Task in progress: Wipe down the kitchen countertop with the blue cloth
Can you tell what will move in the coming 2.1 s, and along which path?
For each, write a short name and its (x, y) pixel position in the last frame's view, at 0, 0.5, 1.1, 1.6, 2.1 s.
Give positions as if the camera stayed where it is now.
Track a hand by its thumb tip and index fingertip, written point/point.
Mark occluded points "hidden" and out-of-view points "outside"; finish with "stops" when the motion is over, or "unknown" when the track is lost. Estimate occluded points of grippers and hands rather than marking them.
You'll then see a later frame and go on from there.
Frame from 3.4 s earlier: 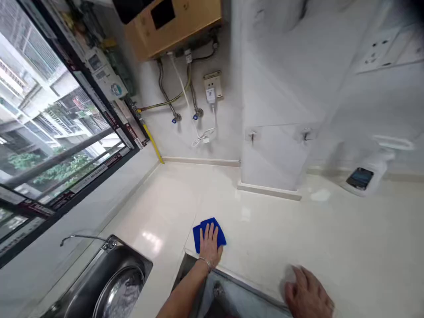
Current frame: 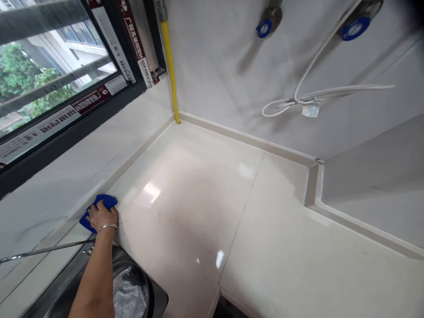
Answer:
blue cloth: (98, 211) (122, 184) (147, 164) (157, 195) (228, 246)
left hand: (110, 206)/(101, 202) (134, 179)/(125, 178) (158, 165)/(152, 157) (166, 201)/(164, 188) (232, 265)/(241, 242)

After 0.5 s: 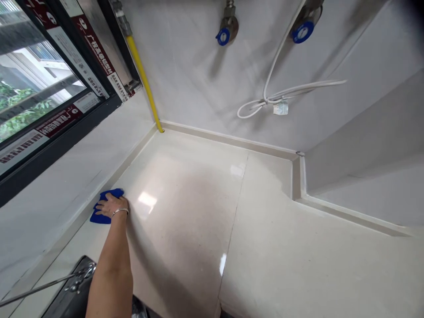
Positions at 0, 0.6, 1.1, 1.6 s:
blue cloth: (107, 205) (133, 180) (145, 211) (224, 255)
left hand: (120, 197)/(110, 197) (145, 179)/(138, 171) (156, 216)/(153, 202) (231, 275)/(237, 250)

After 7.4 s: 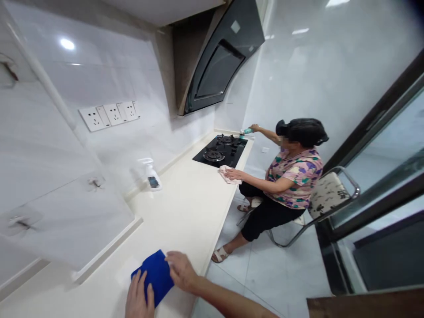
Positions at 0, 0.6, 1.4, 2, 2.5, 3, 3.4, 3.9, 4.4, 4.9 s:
blue cloth: (153, 276) (150, 282) (130, 307) outside (112, 270) (112, 272) (113, 295) (118, 283) (139, 245) (160, 238)
left hand: (153, 279)/(148, 265) (163, 274)/(155, 260) unknown
right hand: (174, 270)/(166, 260) (200, 252)/(191, 243) stops

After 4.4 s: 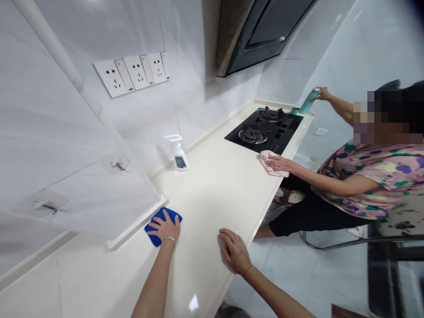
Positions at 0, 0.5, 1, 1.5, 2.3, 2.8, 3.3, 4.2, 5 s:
blue cloth: (163, 225) (185, 223) (146, 304) outside (168, 277) (94, 308) (86, 293) (86, 243) (103, 296)
left hand: (174, 216)/(162, 212) (200, 224)/(190, 211) (160, 304)/(153, 283) outside (188, 282)/(177, 260) (111, 297)/(100, 285) (102, 280)/(94, 268) (98, 233)/(97, 224) (116, 285)/(116, 269)

